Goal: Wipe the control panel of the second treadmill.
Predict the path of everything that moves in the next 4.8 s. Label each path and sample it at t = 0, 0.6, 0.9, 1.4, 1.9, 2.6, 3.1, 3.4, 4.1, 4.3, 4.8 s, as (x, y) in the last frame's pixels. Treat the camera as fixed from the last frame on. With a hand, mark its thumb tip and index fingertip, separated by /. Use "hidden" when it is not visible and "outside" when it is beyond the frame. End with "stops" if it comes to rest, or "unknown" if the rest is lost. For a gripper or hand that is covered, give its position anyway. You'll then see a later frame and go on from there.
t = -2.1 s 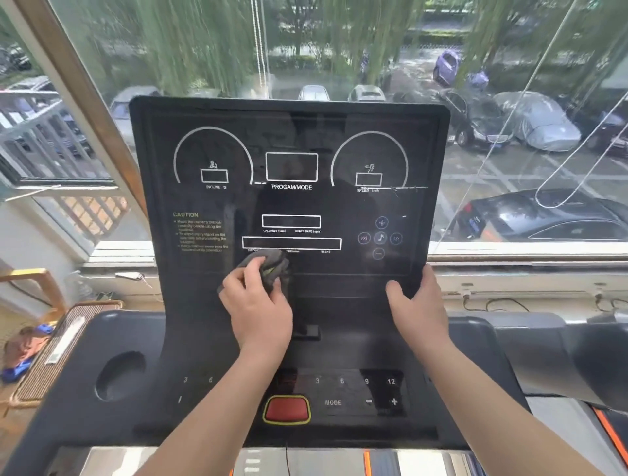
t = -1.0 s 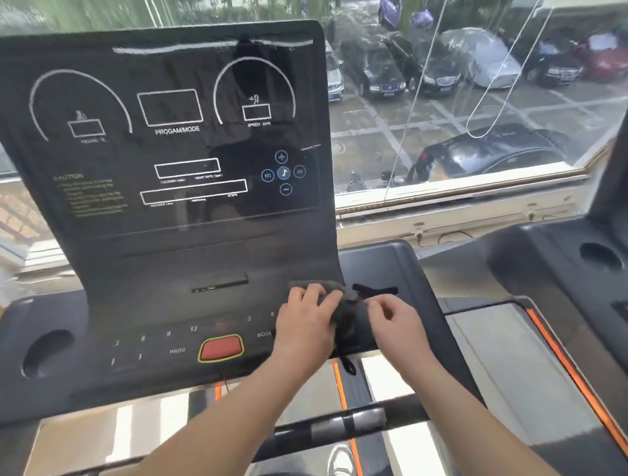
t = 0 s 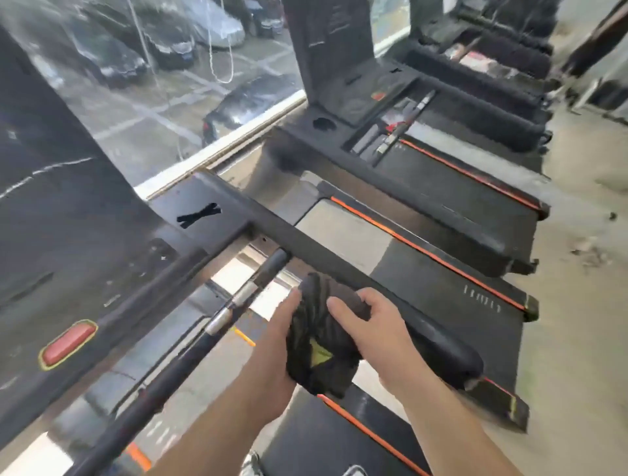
dark gray cleaning cloth: (324, 336) outside outside (623, 238) (585, 168) (490, 72) (411, 41) (384, 24) outside outside outside
left hand: (302, 290)/(333, 299) outside outside (627, 222)/(609, 228) (582, 147)/(575, 158) (487, 61)/(483, 67) (413, 23)/(399, 37) (380, 7)/(374, 15) outside outside outside
right hand: (328, 299)/(337, 310) outside outside outside (595, 149)/(585, 159) (487, 52)/(485, 57) (409, 23)/(408, 24) (387, 4)/(388, 5) outside outside outside

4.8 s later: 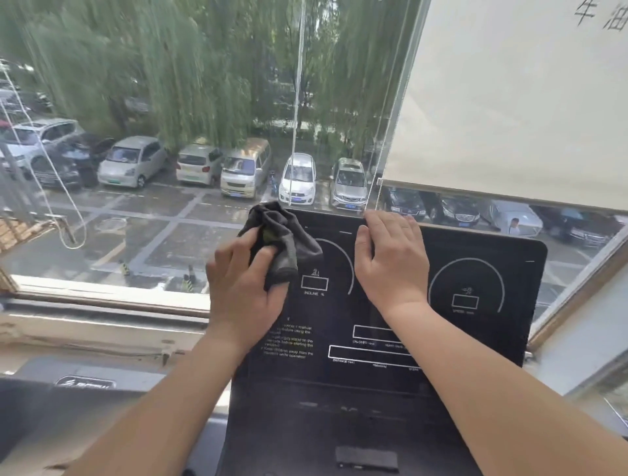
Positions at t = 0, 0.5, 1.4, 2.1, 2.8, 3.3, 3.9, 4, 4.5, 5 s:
dark gray cleaning cloth: (277, 240) (277, 242) (301, 245) (362, 323) (326, 245) (354, 265) (429, 266) (449, 322) (471, 325) (511, 353)
left hand: (281, 275)/(273, 254) (282, 269)/(268, 250) (285, 279)/(296, 247) (331, 328)/(362, 323) (307, 282)/(324, 243) (330, 303)/(351, 268) (412, 312)/(434, 276) (417, 345)/(448, 323) (445, 353)/(477, 325) (480, 368)/(505, 354)
right hand: (367, 228)/(370, 213) (368, 230)/(372, 213) (389, 236)/(377, 210) (424, 244)/(420, 221) (422, 243)/(420, 221) (484, 239)/(484, 225) (511, 247)/(493, 229) (510, 250)/(495, 230) (522, 246)/(498, 229) (536, 248)/(505, 232)

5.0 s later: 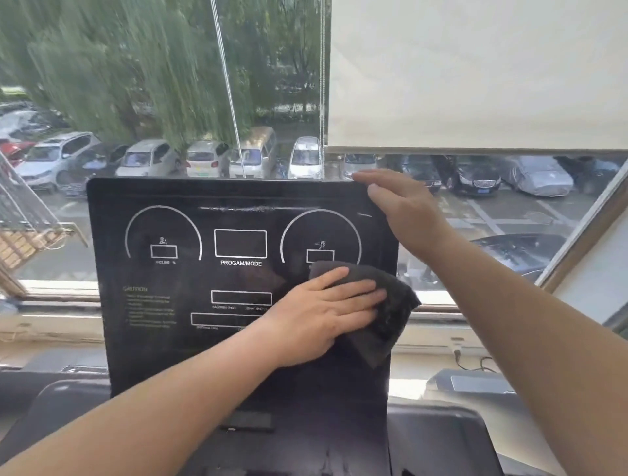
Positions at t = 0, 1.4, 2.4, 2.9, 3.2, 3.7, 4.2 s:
dark gray cleaning cloth: (371, 306) (385, 333) (297, 373) (238, 385) (126, 320) (264, 346) (248, 310)
left hand: (331, 324)/(369, 308) (354, 352)/(382, 339) (263, 388)/(288, 375) (204, 403)/(233, 376) (103, 360)/(105, 332) (242, 383)/(263, 362) (247, 357)/(247, 318)
right hand: (371, 189)/(348, 177) (424, 311)/(396, 319) (386, 382)/(382, 406) (260, 378)/(269, 409) (238, 378)/(236, 411) (279, 367)/(272, 385) (318, 367)/(310, 375)

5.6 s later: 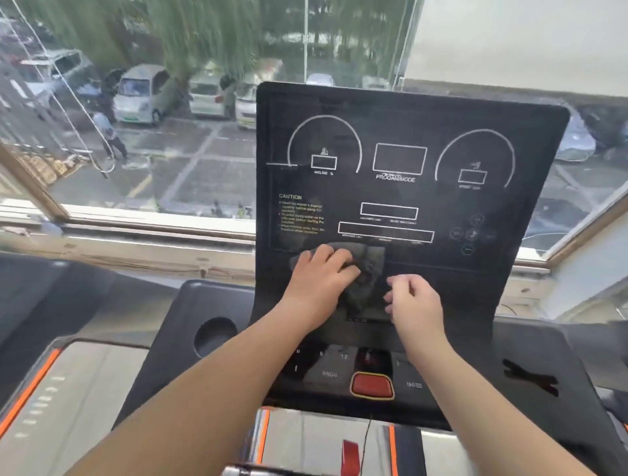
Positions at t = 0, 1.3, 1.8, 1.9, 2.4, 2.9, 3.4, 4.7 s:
dark gray cleaning cloth: (351, 275) (260, 324) (244, 343) (246, 343) (261, 355) (325, 363) (369, 362) (479, 327)
left hand: (326, 296)/(347, 275) (224, 332)/(233, 316) (225, 332)/(234, 315) (225, 333)/(234, 316) (233, 327)/(243, 315) (287, 345)/(297, 332) (321, 348)/(334, 338) (465, 342)/(478, 326)
right hand: (401, 281)/(386, 282) (237, 373)/(251, 330) (219, 390)/(243, 355) (231, 384)/(245, 353) (252, 397)/(265, 368) (330, 387)/(331, 373) (377, 383)/(380, 373) (519, 321)/(503, 320)

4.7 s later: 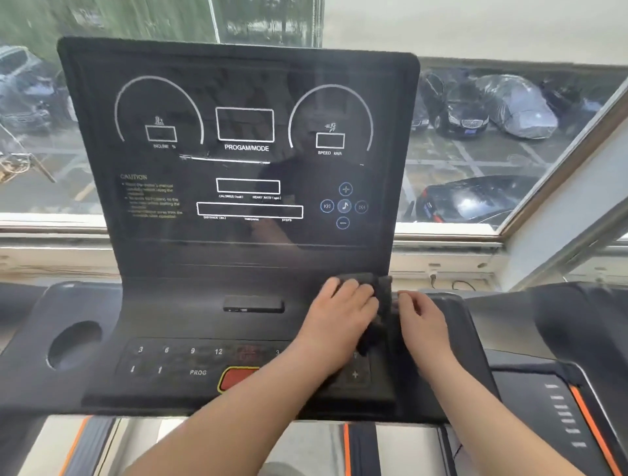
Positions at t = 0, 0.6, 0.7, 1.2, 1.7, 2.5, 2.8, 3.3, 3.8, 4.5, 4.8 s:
dark gray cleaning cloth: (367, 306) (351, 292) (373, 312) (375, 327) (386, 342) (373, 323) (326, 305) (169, 300) (143, 234) (241, 217) (180, 196)
left hand: (352, 323)/(366, 305) (342, 311)/(352, 290) (373, 340)/(370, 314) (378, 362)/(375, 332) (388, 380)/(388, 348) (359, 336)/(373, 318) (300, 308)/(324, 302) (143, 318)/(164, 290) (137, 262)/(136, 233) (227, 248)/(236, 218) (201, 227)/(178, 195)
right hand: (405, 295)/(393, 296) (401, 284)/(379, 291) (400, 286)/(378, 293) (395, 290)/(382, 299) (392, 297)/(381, 292) (396, 294)/(383, 299) (393, 293)/(386, 292) (222, 302)/(210, 303) (202, 282)/(192, 276) (314, 227)/(347, 205) (358, 193)/(377, 193)

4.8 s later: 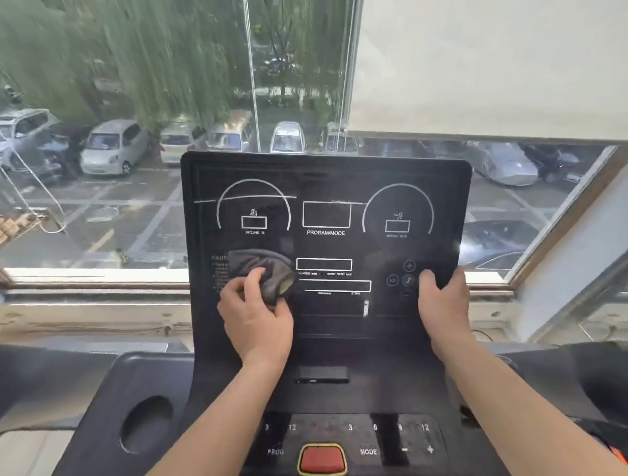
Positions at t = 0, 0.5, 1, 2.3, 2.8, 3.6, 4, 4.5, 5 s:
dark gray cleaning cloth: (263, 275) (411, 182) (435, 367) (217, 272) (238, 198) (324, 201) (343, 172) (456, 310) outside
left hand: (279, 302)/(262, 274) (409, 206)/(408, 175) (439, 386)/(451, 364) (206, 304)/(211, 270) (229, 230)/(237, 197) (334, 236)/(327, 192) (344, 201)/(337, 164) (437, 335)/(454, 315) outside
right hand: (427, 273)/(437, 269) (452, 273)/(456, 259) (497, 341)/(488, 340) (269, 299)/(256, 304) (292, 241)/(279, 240) (393, 231)/(401, 219) (456, 221)/(452, 229) (498, 286)/(507, 276) (455, 364)/(445, 350)

